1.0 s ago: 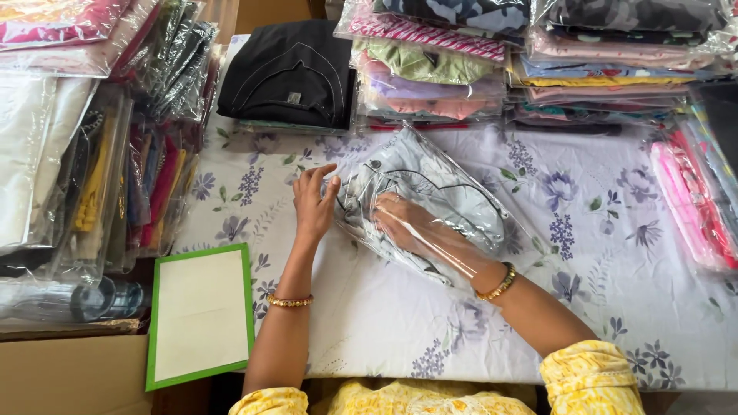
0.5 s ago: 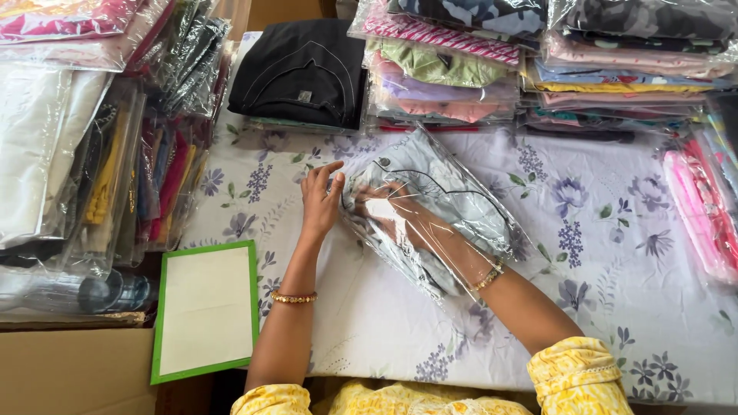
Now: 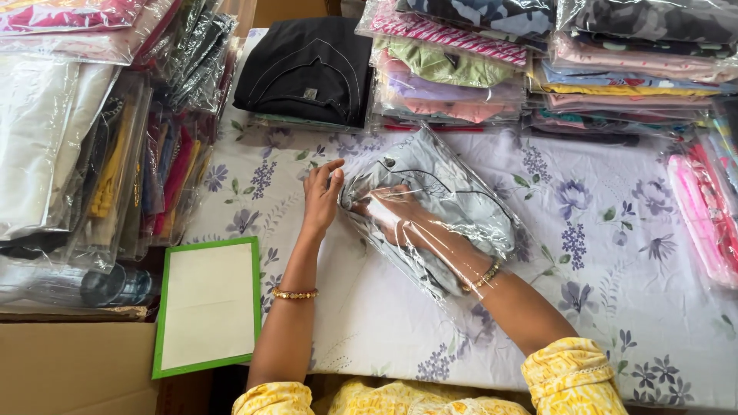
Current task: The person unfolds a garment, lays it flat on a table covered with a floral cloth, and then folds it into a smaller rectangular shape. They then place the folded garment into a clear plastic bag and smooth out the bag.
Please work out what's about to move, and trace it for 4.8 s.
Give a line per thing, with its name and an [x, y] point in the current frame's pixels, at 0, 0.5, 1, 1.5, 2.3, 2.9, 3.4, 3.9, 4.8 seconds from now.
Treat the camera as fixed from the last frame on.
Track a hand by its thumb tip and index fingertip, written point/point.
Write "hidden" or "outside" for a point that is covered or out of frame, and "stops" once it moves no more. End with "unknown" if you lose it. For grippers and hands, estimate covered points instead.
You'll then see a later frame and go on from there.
light blue folded garment: [430, 211] [429, 211] [432, 209] [432, 209] [427, 209] [427, 212] [422, 211] [428, 214] [435, 231]
clear plastic bag: [432, 213] [431, 213] [433, 211] [432, 213] [427, 212] [429, 216] [428, 219] [431, 220] [439, 236]
left hand: [340, 170]/[342, 162] [341, 170]/[343, 164] [349, 175]/[348, 166] [342, 180]/[329, 164] [345, 189]/[329, 164] [346, 191]/[330, 163] [346, 191]/[331, 164] [345, 188]/[331, 164] [371, 170]/[350, 134]
right hand: [386, 222]/[359, 208] [378, 220]/[353, 205] [374, 219]/[354, 200] [369, 233]/[369, 204] [375, 229]/[380, 192] [420, 292]/[402, 261] [476, 274]/[489, 220] [441, 333]/[422, 290] [530, 288]/[525, 249]

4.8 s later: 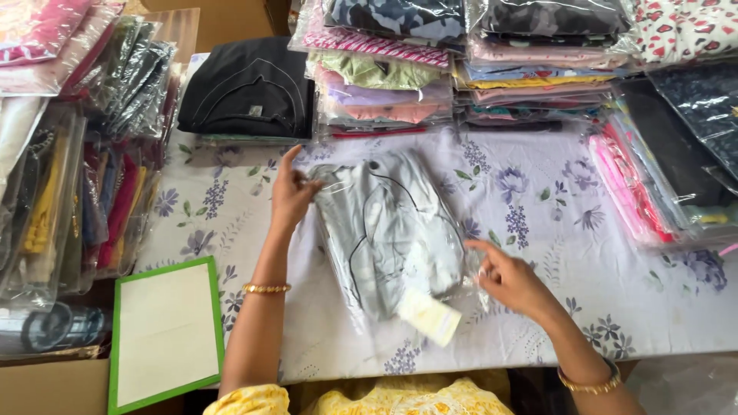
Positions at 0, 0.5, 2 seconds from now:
left hand: [320, 183]/[295, 149] [395, 212]/[391, 176] [338, 293]/[323, 246]
right hand: [478, 276]/[469, 240] [402, 241]/[404, 192] [469, 285]/[469, 245]

